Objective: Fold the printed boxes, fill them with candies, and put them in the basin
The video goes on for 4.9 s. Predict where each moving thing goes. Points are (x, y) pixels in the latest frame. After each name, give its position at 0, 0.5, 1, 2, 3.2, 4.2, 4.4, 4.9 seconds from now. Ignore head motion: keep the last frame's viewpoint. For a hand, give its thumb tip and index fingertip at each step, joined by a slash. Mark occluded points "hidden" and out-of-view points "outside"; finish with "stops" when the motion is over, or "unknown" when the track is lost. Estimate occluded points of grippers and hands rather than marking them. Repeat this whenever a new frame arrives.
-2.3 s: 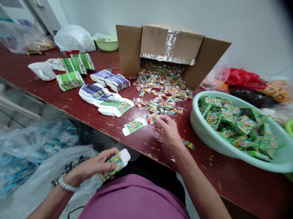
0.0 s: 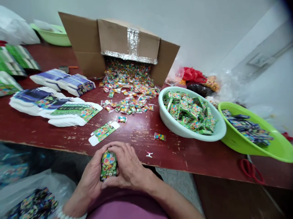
green printed candy box: (104, 132) (107, 130) (108, 145) (104, 162) (112, 158) (105, 170) (106, 167) (104, 171)
left hand: (109, 148)/(114, 142) (107, 134)/(100, 127) (110, 144)/(106, 143) (105, 162)/(118, 168) (113, 159)/(103, 141) (104, 149)/(118, 146) (102, 147)/(120, 149) (106, 150)/(113, 146)
right hand: (98, 189)/(104, 151) (164, 115)/(184, 97) (115, 134)/(115, 130) (113, 155)/(111, 154) (116, 150)/(120, 135) (110, 156)/(110, 157) (108, 152)/(109, 152) (107, 155)/(107, 158)

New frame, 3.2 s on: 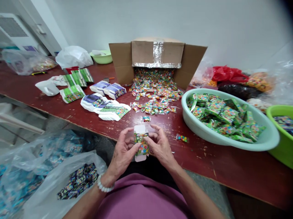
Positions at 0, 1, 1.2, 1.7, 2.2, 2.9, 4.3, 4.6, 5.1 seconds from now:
green printed candy box: (141, 144) (136, 151) (137, 149) (135, 153) (122, 175) (133, 153) (133, 157) (135, 157) (149, 141)
small colorful candy packet: (146, 119) (146, 119) (146, 119) (146, 119) (146, 120) (135, 144) hidden hidden hidden
left hand: (143, 143)/(135, 130) (136, 135)/(145, 137) (135, 133)/(146, 139) (137, 137)/(141, 136) (121, 175)/(119, 169) (135, 158)/(138, 151) (133, 136)/(143, 138) (134, 136)/(146, 139) (137, 128)/(142, 127)
right hand: (145, 138)/(147, 127) (140, 140)/(140, 142) (139, 138)/(139, 139) (138, 140)/(137, 143) (144, 122)/(147, 120) (139, 144)/(137, 138) (136, 146)/(136, 148) (138, 145)/(137, 147) (147, 150)/(152, 127)

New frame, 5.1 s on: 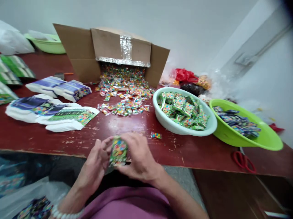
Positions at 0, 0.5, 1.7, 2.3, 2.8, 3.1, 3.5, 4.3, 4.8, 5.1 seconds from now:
green printed candy box: hidden hidden (97, 138) (104, 166) (107, 158) (111, 160) (107, 169) (107, 166) (103, 167) (105, 168)
left hand: (104, 138)/(113, 135) (78, 124)/(70, 121) (94, 140)/(89, 143) (116, 184)/(118, 177) (113, 160)/(113, 153) (110, 158)/(101, 143) (108, 157)/(107, 152) (103, 148)/(120, 151) (103, 150)/(117, 150) (105, 150)/(119, 148)
right hand: (118, 163)/(121, 135) (182, 120)/(199, 111) (120, 143)/(124, 131) (102, 166)/(107, 139) (109, 152)/(107, 150) (113, 150)/(117, 139) (110, 155)/(112, 150) (108, 149)/(111, 151) (107, 152)/(107, 149) (109, 149)/(109, 152)

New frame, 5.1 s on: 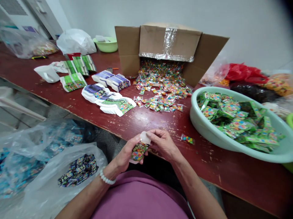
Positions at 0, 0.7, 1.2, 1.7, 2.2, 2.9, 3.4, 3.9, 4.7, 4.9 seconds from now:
green printed candy box: (139, 151) (139, 151) (138, 151) (140, 149) (138, 150) (117, 169) (132, 152) (136, 153) (136, 155) (138, 154)
small colorful candy packet: hidden hidden hidden hidden hidden (151, 116) (145, 136) (142, 146) hidden hidden
left hand: (141, 136)/(150, 138) (139, 135)/(149, 136) (141, 136)/(149, 136) (142, 133)/(149, 133) (140, 136)/(144, 133) (119, 171)/(122, 166) (136, 152)/(139, 144) (142, 157)/(144, 147) (138, 135)/(146, 140) (138, 135)/(150, 138)
right hand: (145, 136)/(143, 138) (141, 137)/(141, 140) (142, 139)/(142, 142) (143, 135)/(146, 140) (143, 134)/(141, 137) (155, 113)/(156, 115) (149, 133)/(151, 133) (145, 142)/(145, 143) (143, 146)/(141, 148) (142, 146)/(142, 147)

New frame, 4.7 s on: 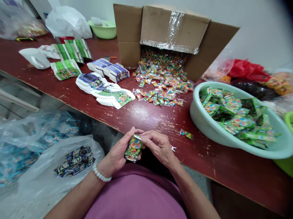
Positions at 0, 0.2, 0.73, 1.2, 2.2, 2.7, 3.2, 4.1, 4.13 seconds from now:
green printed candy box: (134, 148) (136, 148) (140, 142) hidden hidden hidden hidden hidden hidden
green printed candy box: hidden hidden hidden hidden (144, 129) (143, 145) (144, 144) (142, 147) (142, 147)
left hand: (137, 128)/(144, 133) (137, 128)/(148, 132) (142, 128)/(147, 125) (125, 103)/(119, 95) (145, 133)/(141, 122) (145, 159)/(154, 155) (150, 152)/(153, 152) (145, 149)/(152, 147) (146, 149)/(151, 147)
right hand: (141, 140)/(139, 142) (141, 140)/(141, 140) (132, 156)/(139, 127) (202, 112)/(243, 95) (152, 120)/(154, 114) (146, 137)/(147, 118) (148, 142)/(148, 134) (149, 146)/(149, 143) (148, 147)/(148, 142)

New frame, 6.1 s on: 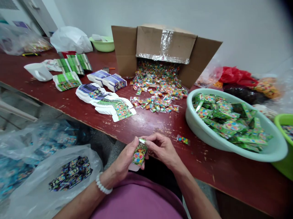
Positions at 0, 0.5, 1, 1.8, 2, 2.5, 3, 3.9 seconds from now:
left hand: (139, 136)/(150, 143) (140, 138)/(147, 137) (140, 139)/(148, 138) (141, 140)/(148, 135) (143, 140)/(146, 133) (139, 139)/(144, 134) (137, 137)/(146, 137) (141, 139)/(149, 139)

